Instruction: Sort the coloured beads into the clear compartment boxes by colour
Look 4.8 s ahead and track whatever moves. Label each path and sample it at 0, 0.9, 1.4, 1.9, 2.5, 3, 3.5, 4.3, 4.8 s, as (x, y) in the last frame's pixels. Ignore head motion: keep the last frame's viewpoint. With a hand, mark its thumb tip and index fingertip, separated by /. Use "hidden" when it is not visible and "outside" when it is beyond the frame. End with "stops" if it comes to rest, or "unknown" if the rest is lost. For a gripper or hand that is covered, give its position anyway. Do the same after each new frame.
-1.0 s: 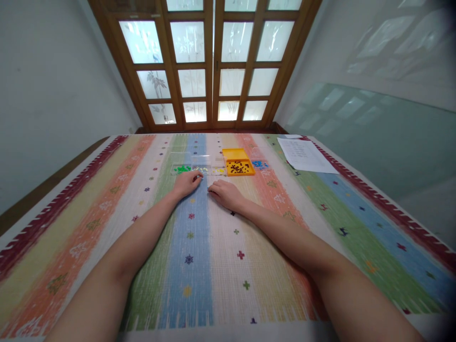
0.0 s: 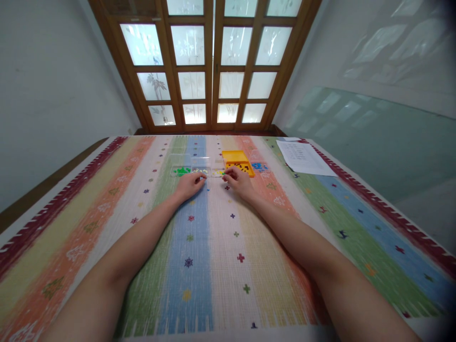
left hand: (204, 180)/(206, 179) (201, 174)/(201, 173) (179, 166)/(177, 168) (179, 166)/(180, 170) (195, 173)/(196, 176) (211, 190)/(212, 187) (215, 205)/(215, 185) (217, 205)/(215, 185) unknown
right hand: (225, 176)/(225, 175) (217, 184)/(216, 183) (211, 196)/(206, 192) (220, 187)/(217, 187) (263, 162)/(259, 161) (223, 192)/(218, 190) (222, 207)/(219, 186) stops

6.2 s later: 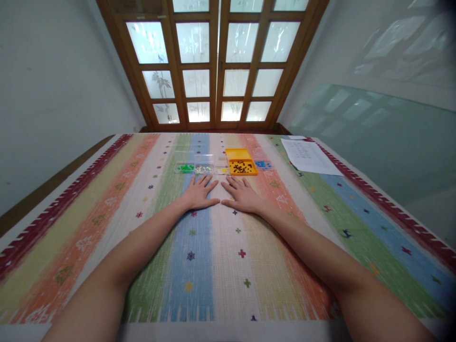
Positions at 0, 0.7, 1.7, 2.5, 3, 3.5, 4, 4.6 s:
right hand: (222, 203)/(222, 183) (222, 202)/(221, 184) (224, 200)/(222, 184) (276, 161)/(277, 159) (258, 158)/(255, 152) (221, 166)/(220, 153) (216, 180)/(216, 167) (259, 155)/(259, 150)

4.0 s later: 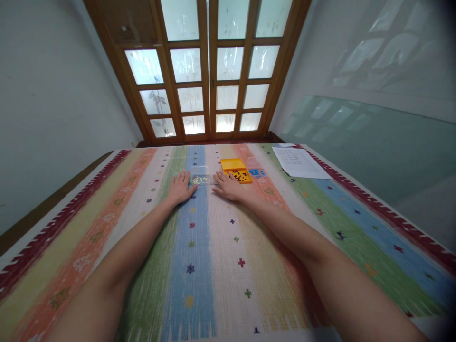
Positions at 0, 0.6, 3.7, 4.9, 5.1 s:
left hand: (196, 186)/(189, 173) (200, 176)/(197, 162) (212, 190)/(213, 178) (218, 190)/(218, 176) (218, 190)/(217, 176)
right hand: (212, 191)/(212, 178) (251, 165)/(251, 160) unknown

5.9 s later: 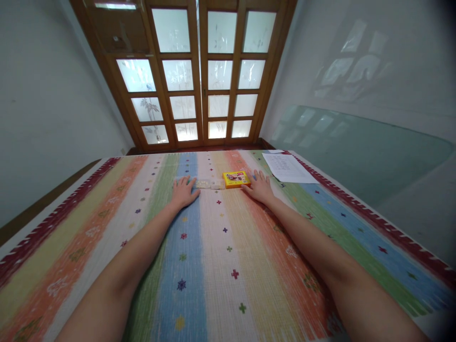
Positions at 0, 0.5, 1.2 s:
right hand: (243, 185)/(248, 173) (223, 187)/(231, 176) (231, 185)/(235, 175)

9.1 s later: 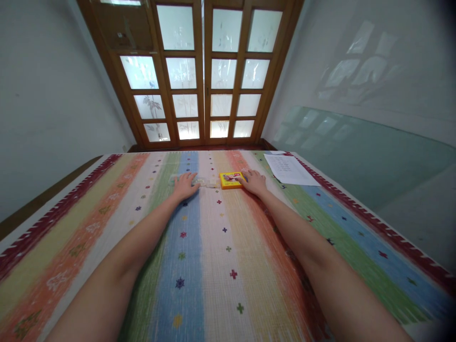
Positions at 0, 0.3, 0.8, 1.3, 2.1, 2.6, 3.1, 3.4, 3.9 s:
clear box of green beads: (180, 181) (170, 184) (156, 188) stops
clear box of white beads: (200, 181) (188, 184) (177, 187) stops
small clear box of yellow beads: (214, 183) (203, 188) (193, 191) (192, 189) (192, 189) (192, 189) hidden hidden hidden
yellow-orange case of black beads: (232, 181) (223, 184) (214, 186) stops
clear box of blue beads: (247, 182) (242, 183) (234, 185) (221, 190) (211, 201) (211, 203) (199, 198) stops
left hand: (198, 184)/(196, 176) (189, 186)/(186, 179) (190, 192)/(190, 186) (209, 204)/(212, 193) (211, 209)/(211, 192) (208, 212)/(208, 184) (191, 200)/(196, 183) stops
right hand: (239, 178)/(243, 173) (230, 182)/(233, 178) (234, 190)/(233, 180) (223, 192)/(220, 183) (214, 204)/(207, 198) (219, 192)/(219, 196) (222, 188)/(221, 191) (215, 194)/(214, 179) (218, 186)/(219, 181)

